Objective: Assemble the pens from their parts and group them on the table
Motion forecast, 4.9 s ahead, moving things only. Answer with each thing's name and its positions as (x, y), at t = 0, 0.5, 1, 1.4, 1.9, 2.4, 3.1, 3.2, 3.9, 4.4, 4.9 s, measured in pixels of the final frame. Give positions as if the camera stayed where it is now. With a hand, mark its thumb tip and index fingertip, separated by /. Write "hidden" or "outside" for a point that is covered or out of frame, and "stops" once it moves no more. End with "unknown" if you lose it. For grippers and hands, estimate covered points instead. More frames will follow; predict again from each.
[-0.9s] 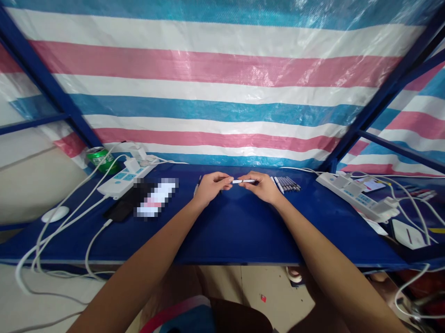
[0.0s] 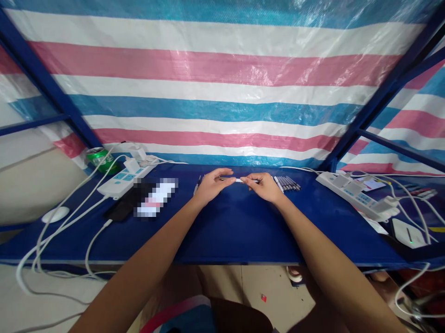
white pen barrel: hidden hidden hidden hidden hidden hidden hidden hidden (246, 181) (244, 186) (239, 188)
pen grip section with refill: hidden hidden hidden hidden hidden hidden (203, 184) (203, 184) (227, 185) stops
left hand: (236, 180)/(233, 172) (233, 179)/(233, 175) (235, 182)/(234, 173) (234, 182)/(233, 171) (234, 182)/(234, 177) (223, 175)/(223, 171) (204, 181)/(202, 175) (205, 182)/(202, 174) (234, 186)/(237, 183) (237, 189)/(237, 186) (228, 171)/(231, 173)
right hand: (243, 180)/(245, 187) (244, 179)/(247, 187) (244, 180)/(245, 187) (243, 181)/(247, 189) (243, 179)/(243, 189) (245, 181)/(242, 180) (268, 177)/(275, 180) (266, 178)/(273, 182) (243, 184)/(243, 181) (241, 190)/(239, 188) (233, 193)/(229, 188)

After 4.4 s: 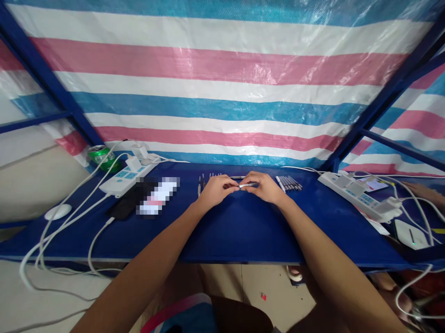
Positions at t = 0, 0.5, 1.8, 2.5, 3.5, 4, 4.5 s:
left hand: (239, 188)/(239, 186) (230, 170)/(232, 172) (238, 184)/(233, 174) (236, 180)/(236, 180) (237, 182)/(237, 175) (237, 186)/(237, 171) (237, 186)/(240, 184)
right hand: (243, 189)/(241, 188) (235, 192)/(231, 187) (242, 185)/(242, 184) (244, 185)/(240, 184) (243, 185)/(238, 183) (243, 188)/(240, 186) (242, 183)/(241, 182)

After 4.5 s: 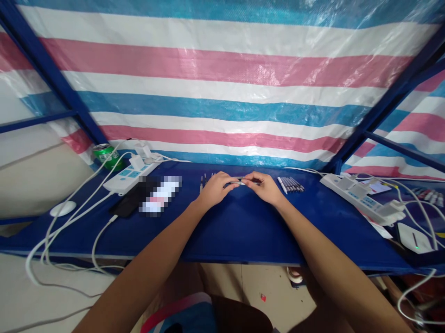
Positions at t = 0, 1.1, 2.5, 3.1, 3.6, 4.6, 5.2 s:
white pen barrel: hidden hidden (244, 183) (250, 181) (259, 175) (246, 184) (247, 184)
pen grip section with refill: hidden hidden (228, 178) (240, 177) (233, 175) (234, 183) (234, 182)
left hand: (238, 186)/(241, 183) (209, 179)/(206, 176) (232, 171)/(230, 168) (240, 180)/(242, 176) (234, 178)/(235, 175) (237, 181)/(236, 178) (239, 186)/(237, 171)
right hand: (244, 183)/(243, 182) (256, 175)/(255, 173) (238, 185)/(238, 183) (240, 184)/(239, 183) (253, 176)/(248, 174) (246, 187)/(243, 185) (245, 187)/(242, 187)

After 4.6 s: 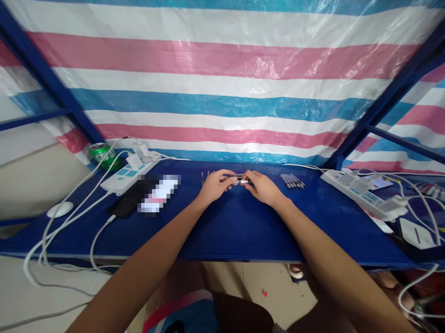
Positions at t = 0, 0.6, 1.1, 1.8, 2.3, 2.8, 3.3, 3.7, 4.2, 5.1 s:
grey pen barrel: hidden hidden hidden hidden hidden hidden hidden (284, 175) (253, 175) (247, 177)
pen grip section with refill: hidden hidden hidden hidden hidden (209, 178) (208, 175) (228, 171) (230, 176) (233, 177)
left hand: (236, 179)/(236, 175) (239, 184)/(237, 168) (238, 182)/(238, 172) (234, 175)/(234, 171) (212, 172)/(205, 170) (210, 178)/(204, 175) (211, 175)/(210, 176) (231, 172)/(233, 171) (233, 177)/(238, 176) (238, 179)/(236, 170)
right hand: (245, 185)/(243, 182) (244, 185)/(241, 185) (244, 184)/(241, 183) (244, 185)/(241, 184) (245, 183)/(241, 177) (268, 171)/(268, 168) (277, 177)/(282, 176) (281, 178)/(283, 175) (251, 177)/(247, 175) (244, 182)/(244, 179)

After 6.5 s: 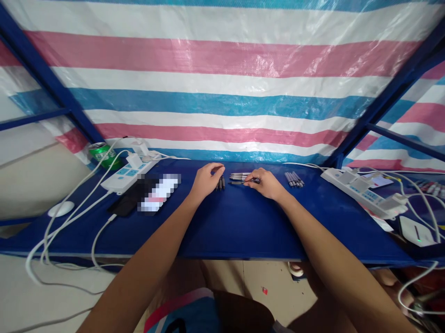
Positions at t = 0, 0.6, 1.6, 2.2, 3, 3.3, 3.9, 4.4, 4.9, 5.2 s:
pen grip section with refill: hidden (213, 177) (229, 173) (229, 178) (231, 179) (230, 178) (232, 177) stops
left hand: (225, 169)/(226, 167) (216, 178)/(214, 174) (234, 176)/(235, 174) (236, 179)/(238, 178) (238, 182)/(240, 180) (239, 181)/(237, 173) (235, 175)/(234, 173) (236, 173)/(236, 170) (236, 177)/(235, 173) (236, 177)/(236, 177)
right hand: (246, 184)/(245, 184) (268, 172)/(268, 171) (286, 176)/(289, 172) (249, 178)/(248, 173) (247, 182)/(247, 176) (245, 187)/(245, 179) (244, 184)/(245, 179) (245, 177)/(245, 177) (245, 179)/(245, 177) (244, 181)/(246, 178)

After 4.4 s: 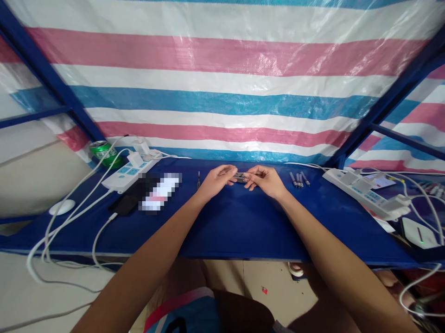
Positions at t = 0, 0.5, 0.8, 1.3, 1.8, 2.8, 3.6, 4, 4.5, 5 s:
grey pen barrel: (248, 176) (249, 175) (249, 175) (249, 175) (250, 177) (252, 183) (253, 187) hidden hidden hidden
grey pen barrel: hidden hidden hidden hidden hidden hidden (279, 170) (255, 176) (248, 180) (248, 175)
pen grip section with refill: (234, 175) (234, 174) (234, 174) (234, 174) (233, 175) (239, 183) (239, 183) hidden hidden hidden
pen grip section with refill: (199, 181) (199, 181) (199, 181) hidden hidden hidden (225, 171) (228, 177) (231, 176) (232, 172)
left hand: (237, 173)/(237, 169) (237, 176)/(237, 173) (237, 176)/(237, 177) (237, 176)/(237, 173) (237, 178)/(237, 174) (205, 177)/(205, 169) (231, 174)/(231, 169) (237, 179)/(239, 177) (238, 177)/(233, 170) (234, 172)/(230, 164)
right hand: (247, 177)/(247, 176) (247, 178)/(247, 177) (246, 181)/(247, 178) (247, 178)/(245, 176) (245, 181)/(246, 184) (250, 179)/(250, 179) (277, 171)/(275, 169) (250, 178)/(243, 177) (241, 184)/(239, 181) (242, 180)/(243, 174)

